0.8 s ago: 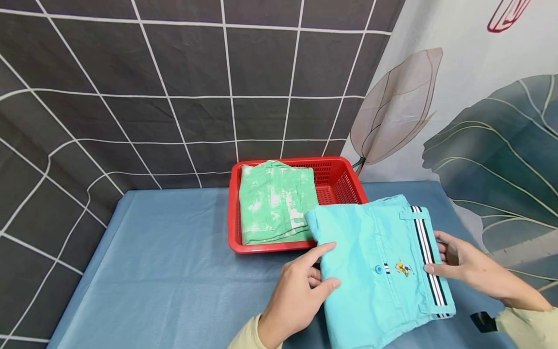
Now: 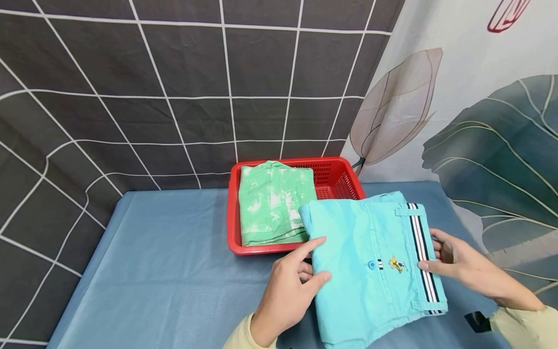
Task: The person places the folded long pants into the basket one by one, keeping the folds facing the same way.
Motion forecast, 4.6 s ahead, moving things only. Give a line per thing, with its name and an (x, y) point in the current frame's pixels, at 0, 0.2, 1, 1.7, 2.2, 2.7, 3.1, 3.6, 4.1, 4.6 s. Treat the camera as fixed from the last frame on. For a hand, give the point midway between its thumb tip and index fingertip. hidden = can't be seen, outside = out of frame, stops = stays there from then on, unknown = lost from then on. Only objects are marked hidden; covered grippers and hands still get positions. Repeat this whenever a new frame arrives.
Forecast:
folded turquoise pants: (372, 267) (370, 266) (364, 261) (357, 257) (352, 254) (348, 251) (346, 248) (343, 246) (339, 243) (333, 239)
left hand: (334, 257) (332, 255) (324, 249) (315, 244) (310, 241) (307, 236) (304, 233) (300, 230) (296, 227) (289, 222)
right hand: (423, 248) (422, 248) (415, 246) (408, 241) (404, 238) (401, 236) (398, 234) (395, 231) (391, 227) (384, 224)

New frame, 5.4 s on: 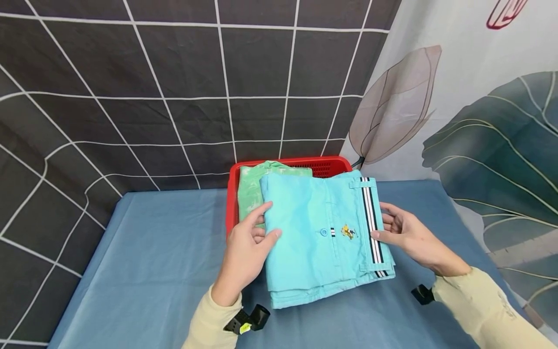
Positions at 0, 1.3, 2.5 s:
folded turquoise pants: (325, 235) (309, 222) (300, 208)
left hand: (281, 218) (265, 205) (255, 190)
right hand: (376, 219) (358, 206) (348, 193)

